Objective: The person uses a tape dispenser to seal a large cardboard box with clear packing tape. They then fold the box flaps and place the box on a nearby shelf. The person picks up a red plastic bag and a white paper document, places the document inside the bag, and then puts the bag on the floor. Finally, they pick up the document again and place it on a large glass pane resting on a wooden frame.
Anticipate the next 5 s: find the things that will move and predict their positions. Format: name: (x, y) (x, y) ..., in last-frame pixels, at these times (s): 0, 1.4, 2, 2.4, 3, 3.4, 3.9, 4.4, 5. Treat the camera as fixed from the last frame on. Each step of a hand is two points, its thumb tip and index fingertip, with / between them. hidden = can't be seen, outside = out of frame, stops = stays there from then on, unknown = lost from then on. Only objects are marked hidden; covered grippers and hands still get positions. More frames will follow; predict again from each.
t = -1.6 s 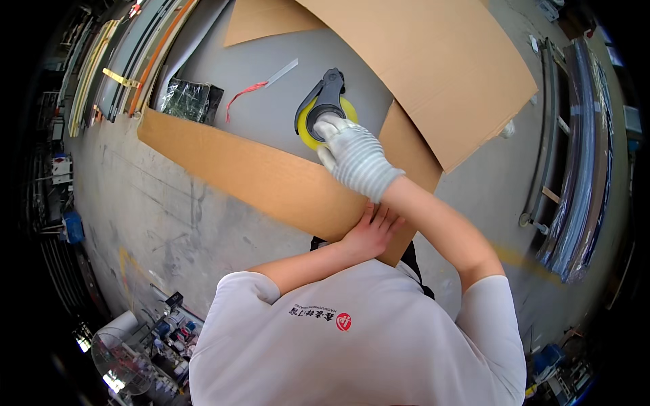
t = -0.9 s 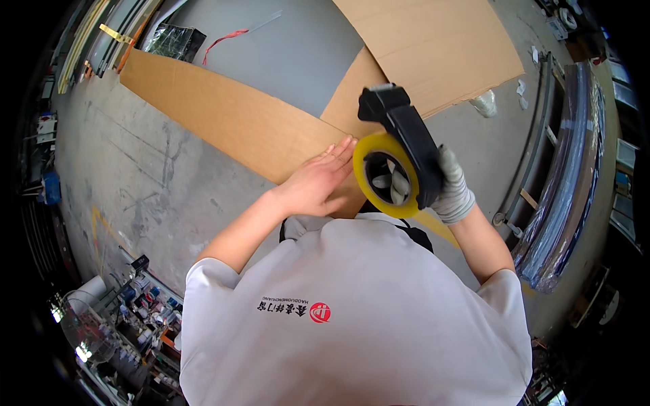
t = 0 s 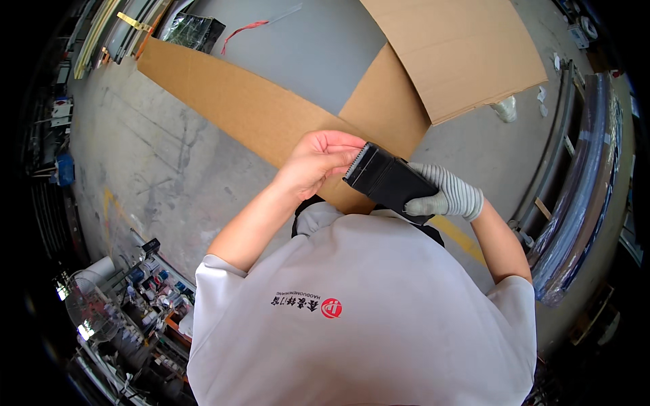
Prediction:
black tape dispenser with yellow tape roll: (391, 183) (399, 188) hidden hidden hidden (427, 193) (414, 223) (400, 204) hidden
left hand: (353, 149)/(360, 144) (312, 175)/(332, 172) (316, 179)/(330, 179) (317, 178)/(331, 178) (316, 174)/(330, 171) (282, 169)/(297, 156) (402, 225)/(398, 203) (302, 153)/(287, 143) (321, 186)/(336, 182)
right hand: (407, 210)/(393, 182) (405, 203)/(411, 185) (376, 195)/(378, 174) (346, 175)/(353, 163) (360, 173)/(362, 168) (432, 196)/(421, 194) (424, 245)/(419, 226) (410, 217)/(407, 203) (356, 179)/(363, 167)

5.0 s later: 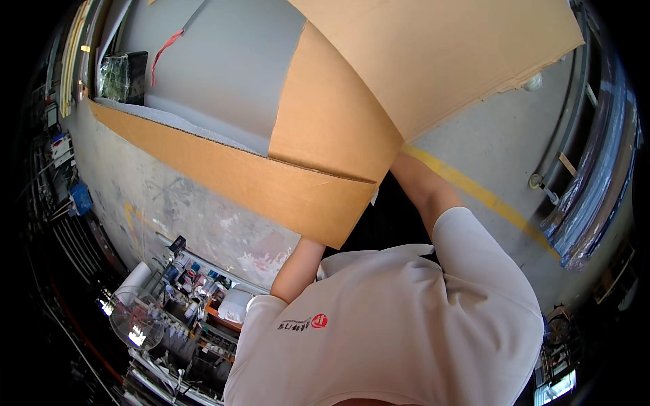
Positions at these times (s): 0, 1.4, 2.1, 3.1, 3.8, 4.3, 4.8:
black tape dispenser with yellow tape roll: hidden (425, 240) (404, 213) (484, 131) (256, 230) (124, 160) (91, 116)
left hand: (306, 184)/(323, 173) (327, 218)/(326, 193) (280, 204)/(285, 198) (433, 108)/(417, 92) (190, 238)/(194, 230) (138, 196)/(149, 185) (115, 112)/(144, 105)
right hand: (348, 162)/(357, 144) (442, 267)/(423, 240) (409, 243)/(423, 216) (489, 122)/(478, 126) (262, 218)/(254, 212) (112, 158)/(120, 153) (84, 122)/(91, 114)

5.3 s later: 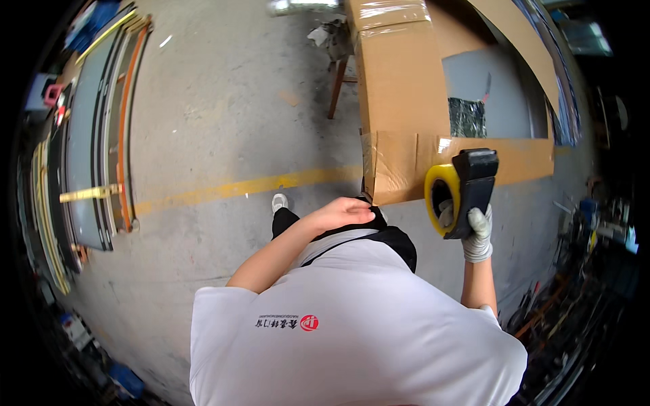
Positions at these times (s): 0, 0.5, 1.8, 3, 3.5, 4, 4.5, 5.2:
black tape dispenser with yellow tape roll: (462, 194) (378, 260) (336, 103) (256, 318) (380, 303) (474, 220) (477, 216) (472, 127)
left hand: (370, 207)/(372, 206) (377, 252)/(380, 241) (330, 158)/(361, 161) (324, 137)/(335, 145) (344, 135)/(348, 130) (373, 97)/(377, 111) (365, 98)/(350, 98) unknown
right hand: (469, 215)/(453, 199) (357, 281)/(368, 262) (338, 133)/(347, 106) (254, 336)/(257, 319) (383, 320)/(377, 304) (474, 238)/(464, 222) (480, 229)/(467, 216) (481, 172)/(465, 164)

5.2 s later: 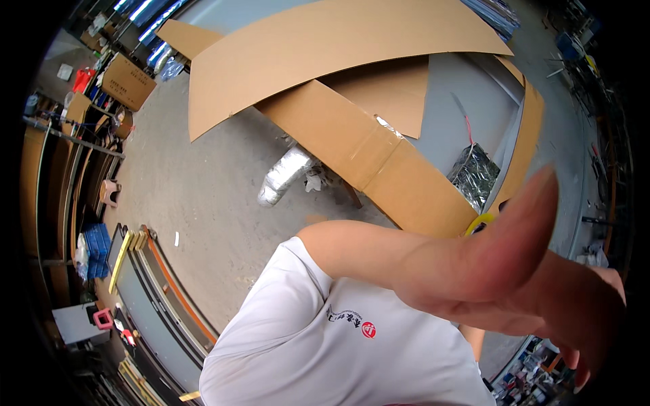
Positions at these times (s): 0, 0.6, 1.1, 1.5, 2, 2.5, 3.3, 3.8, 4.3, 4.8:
black tape dispenser with yellow tape roll: (485, 220) (475, 250) (470, 236) (465, 152) (451, 112) (476, 115) (476, 115) (476, 115) (476, 115) hidden
long creased cardboard sheet: (320, 43) (320, 43) (320, 43) (320, 43) (347, 37) (306, 9) (276, 70) (264, 100) (202, 101) (134, 284)
small cardboard piece: (388, 93) (388, 93) (388, 93) (388, 93) (388, 93) (376, 75) (375, 76) (385, 92) (294, 32) (145, 234)
left hand: (515, 237)/(563, 382) (472, 392)/outside outside (392, 286)/(432, 287) (239, 93)/(251, 92) (207, 54)/(211, 47) (176, 204)/(181, 194) (177, 249)/(175, 239) (154, 225)/(156, 208) (156, 263)/(157, 251)
right hand: (507, 240)/(493, 233) (485, 255)/(474, 250) (481, 241)/(470, 238) (456, 171)/(474, 163) (436, 133)/(450, 125) (401, 122)/(431, 105) (368, 108)/(411, 97) (394, 69)/(397, 68) outside (169, 229)/(159, 228)

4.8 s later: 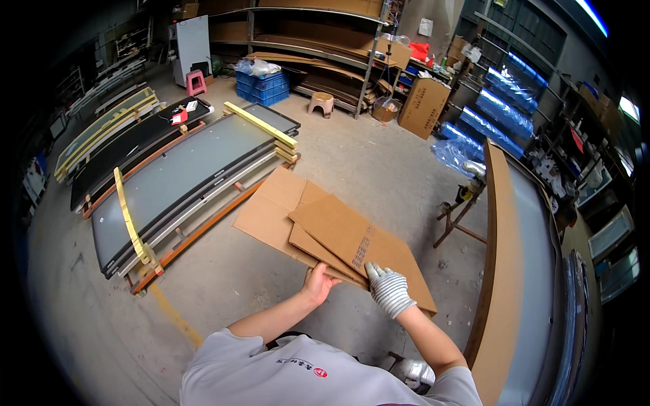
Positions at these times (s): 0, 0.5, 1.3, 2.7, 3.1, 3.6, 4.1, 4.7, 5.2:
long creased cardboard sheet: (289, 218) (303, 188) (337, 115) (299, 73) (291, 55) (274, 41) (304, 36) (315, 39) (315, 39)
small cardboard piece: (361, 244) (352, 209) (351, 124) (348, 81) (341, 44) (286, 64) (289, 43) (309, 38) (309, 38)
left hand: (326, 258)/(337, 255) (325, 216)/(334, 219) (361, 121)/(358, 132) (291, 88)/(289, 92) (282, 69)/(281, 72) (268, 57)/(269, 60) (273, 47)/(275, 49) (302, 59)/(301, 63) (321, 64)/(321, 67)
right hand: (375, 280)/(371, 264) (367, 235)/(363, 228) (367, 135)/(365, 139) (354, 76)/(357, 74) (332, 48)/(330, 53) (298, 60)/(298, 61) (311, 38)/(316, 35) (306, 64)/(311, 67) (314, 78)/(318, 83)

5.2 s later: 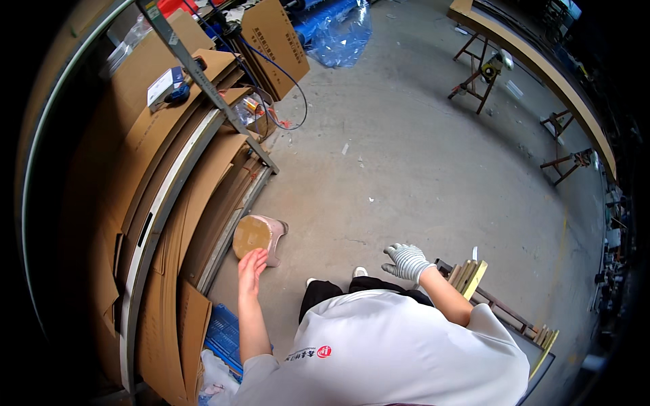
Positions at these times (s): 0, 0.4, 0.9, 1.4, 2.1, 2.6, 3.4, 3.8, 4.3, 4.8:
white printed paper label: hidden hidden hidden hidden (190, 20) (190, 20) (192, 19) outside outside outside
left hand: (254, 252)/(260, 249) (298, 167)/(301, 169) (378, 69)/(379, 73) (403, 55)/(395, 54) (297, 25)/(289, 32) (232, 14)/(220, 20) (188, 23)/(187, 26) (202, 5)/(202, 8) outside outside
right hand: (385, 268)/(390, 253) (411, 229)/(417, 221) (434, 160)/(441, 163) (444, 99)/(447, 100) (380, 45)/(382, 45) (323, 16)/(323, 16) (307, 19)/(308, 20) (256, 0)/(251, 3) outside outside

